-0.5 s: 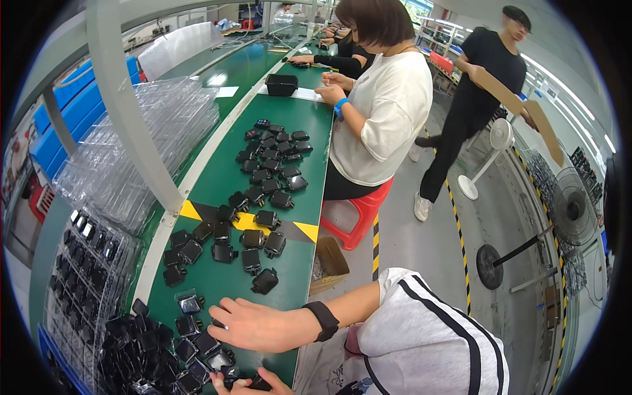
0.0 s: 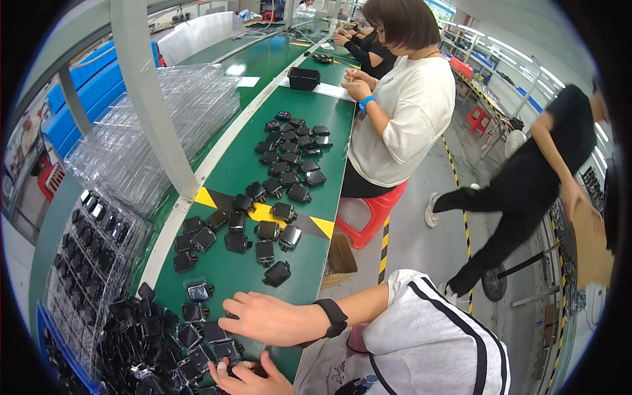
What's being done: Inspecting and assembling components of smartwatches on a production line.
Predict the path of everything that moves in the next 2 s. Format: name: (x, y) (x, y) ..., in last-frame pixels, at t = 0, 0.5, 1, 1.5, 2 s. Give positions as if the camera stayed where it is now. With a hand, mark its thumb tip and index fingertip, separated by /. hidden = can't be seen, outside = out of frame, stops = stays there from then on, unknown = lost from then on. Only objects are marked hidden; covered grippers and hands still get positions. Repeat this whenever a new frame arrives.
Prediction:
black smartwatch case: (253, 370) (251, 368) (240, 359) (228, 348) hidden
left hand: (257, 356)/(249, 368) (255, 363)/(246, 363) (242, 346)/(219, 332) (235, 347)/(214, 333) (233, 328)/(215, 312)
right hand: (249, 329)/(233, 321) (262, 316)/(253, 290) (266, 318)/(258, 294) (263, 323)/(251, 298) (264, 325)/(252, 302)

